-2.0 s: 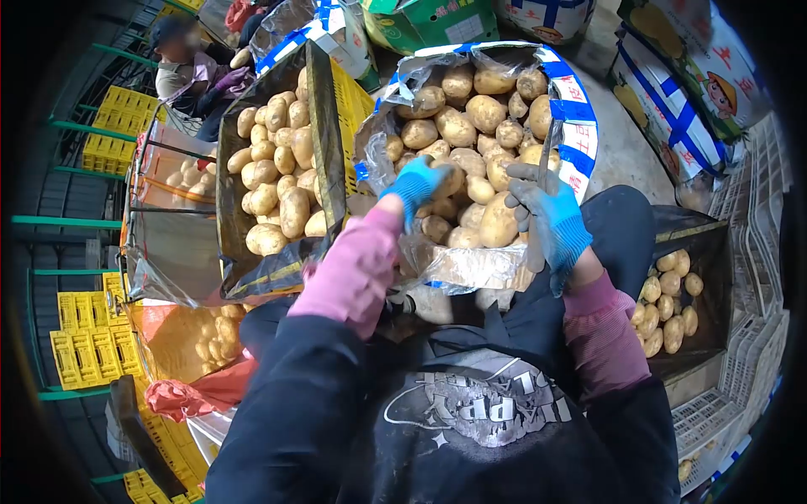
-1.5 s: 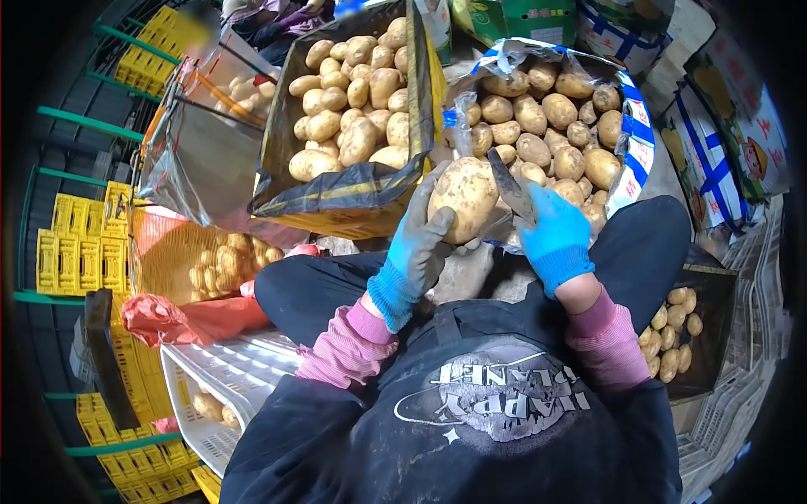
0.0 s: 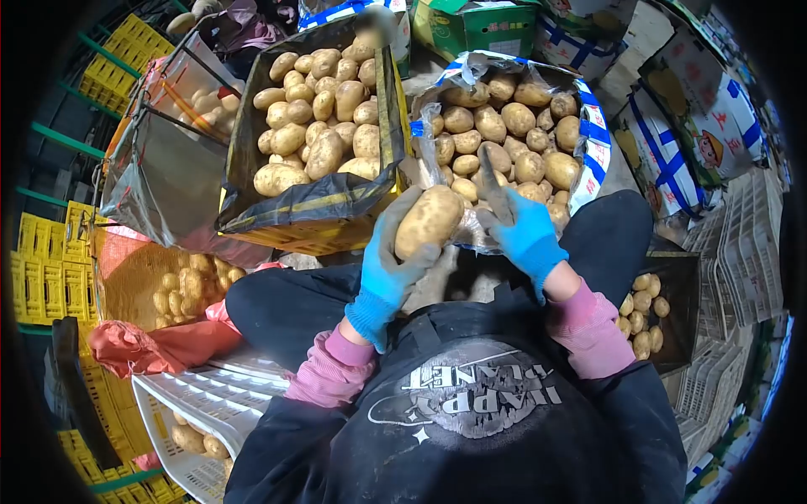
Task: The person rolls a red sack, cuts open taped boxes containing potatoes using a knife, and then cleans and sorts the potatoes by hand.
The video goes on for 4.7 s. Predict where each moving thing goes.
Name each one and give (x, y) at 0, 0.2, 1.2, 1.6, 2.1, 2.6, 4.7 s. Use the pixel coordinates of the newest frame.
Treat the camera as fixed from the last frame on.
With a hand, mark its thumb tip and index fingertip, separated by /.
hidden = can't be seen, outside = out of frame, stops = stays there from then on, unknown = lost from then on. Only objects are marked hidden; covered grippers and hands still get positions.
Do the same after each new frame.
small knife: (494, 192) (502, 196) (542, 221) (535, 217) (498, 237) (500, 233) hidden
large pale yellow potato: (429, 223) (450, 226) (464, 229) (449, 243) (441, 230) (434, 232) (520, 189)
left hand: (435, 244)/(415, 197) (459, 258)/(423, 192) (461, 235)/(450, 204) (408, 231)/(435, 208) (440, 273)/(402, 198) (434, 265)/(408, 203) (511, 190)/(519, 179)
right hand: (481, 223)/(489, 192) (455, 254)/(471, 184) (500, 234)/(498, 198) (494, 222)/(484, 207) (491, 224)/(464, 211) (469, 259)/(462, 196) (544, 191)/(534, 185)

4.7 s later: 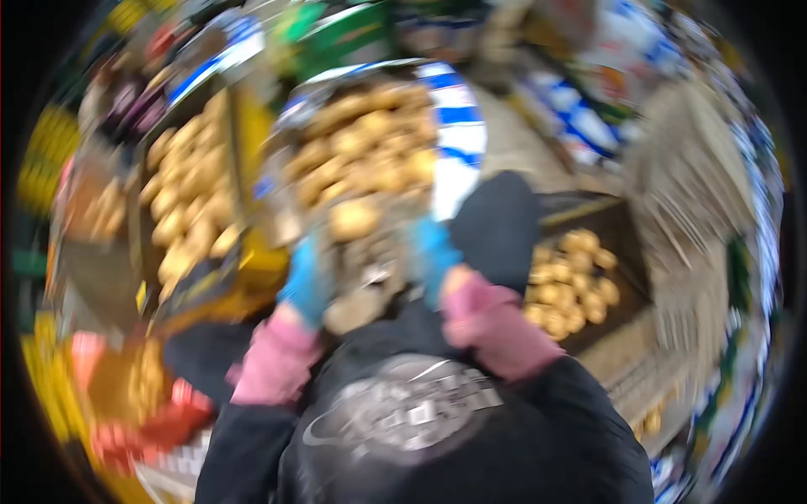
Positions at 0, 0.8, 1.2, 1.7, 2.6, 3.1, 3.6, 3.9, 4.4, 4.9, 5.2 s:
small knife: hidden (309, 287) (414, 191) (392, 204) (341, 236) (350, 234) (358, 222) (350, 227) (331, 239) (352, 262) (362, 274)
large pale yellow potato: (354, 219) (64, 296) hidden hidden hidden hidden hidden hidden hidden hidden hidden
large dirt-covered potato: (338, 186) (338, 186) (338, 186) (325, 204) (295, 250) (300, 246) (311, 239) (308, 239) (298, 253) (287, 258) (109, 239)
left hand: (334, 229)/(350, 210) (53, 318)/(56, 290) (108, 177)/(118, 154) (368, 184)/(372, 171) (297, 288)/(274, 233) (303, 274)/(272, 232) (284, 245)/(286, 228) (303, 269)/(272, 227) (303, 283)/(264, 237) (269, 299)/(254, 246) (96, 266)/(93, 242)
right hand: (385, 211)/(377, 206) (286, 246)/(282, 242) (423, 135)/(414, 129) (417, 144)/(411, 145) (309, 274)/(306, 215) (314, 266)/(312, 217) (319, 251)/(323, 208) (318, 243)/(318, 208) (307, 272)/(304, 221) (320, 257)/(313, 231) (345, 220)/(337, 217)

